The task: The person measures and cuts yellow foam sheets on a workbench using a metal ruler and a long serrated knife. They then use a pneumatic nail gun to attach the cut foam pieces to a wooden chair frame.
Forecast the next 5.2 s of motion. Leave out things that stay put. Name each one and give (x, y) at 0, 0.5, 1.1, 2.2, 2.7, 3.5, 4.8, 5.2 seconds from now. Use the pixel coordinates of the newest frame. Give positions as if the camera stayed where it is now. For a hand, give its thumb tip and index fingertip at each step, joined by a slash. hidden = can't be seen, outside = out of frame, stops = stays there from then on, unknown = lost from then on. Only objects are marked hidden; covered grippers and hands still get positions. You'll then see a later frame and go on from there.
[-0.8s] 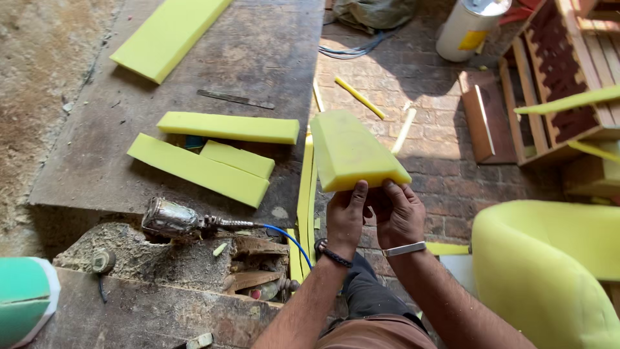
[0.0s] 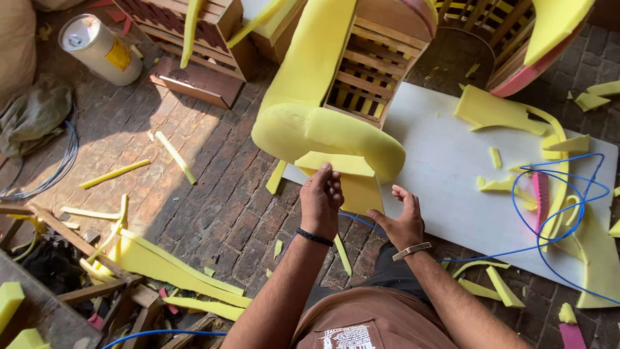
yellow foam panel: (345, 181) (477, 103) (516, 48) outside (446, 14) outside outside (406, 2)
left hand: (326, 164)/(333, 175) (468, 82)/(475, 95) (454, 55)/(451, 65) outside (376, 4)/(368, 16) outside outside outside
right hand: (371, 212)/(394, 190) (490, 132)/(510, 115) (534, 56)/(564, 32) outside (433, 2)/(432, 8) outside/(423, 3) outside (442, 6)/outside

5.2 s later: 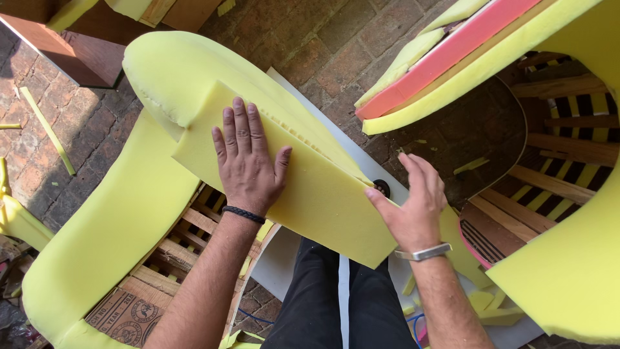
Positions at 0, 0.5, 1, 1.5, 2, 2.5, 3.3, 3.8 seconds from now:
yellow foam panel: (289, 179) (282, 179) (279, 175) (284, 170) (280, 171) (267, 178) (243, 160) (251, 158)
left hand: (286, 144)/(247, 106) (276, 143)/(235, 105) (275, 140)/(234, 101) (280, 138)/(241, 100) (285, 152)/(244, 115) (298, 173)/(265, 139) (239, 123)/(211, 92) (232, 122)/(208, 84)
right hand: (370, 195)/(404, 160) (370, 234)/(384, 221) (358, 211)/(376, 201) (371, 210)/(387, 211) (314, 215)/(317, 207) (234, 108)/(253, 99) (252, 131)/(267, 131) (240, 125)/(270, 86)

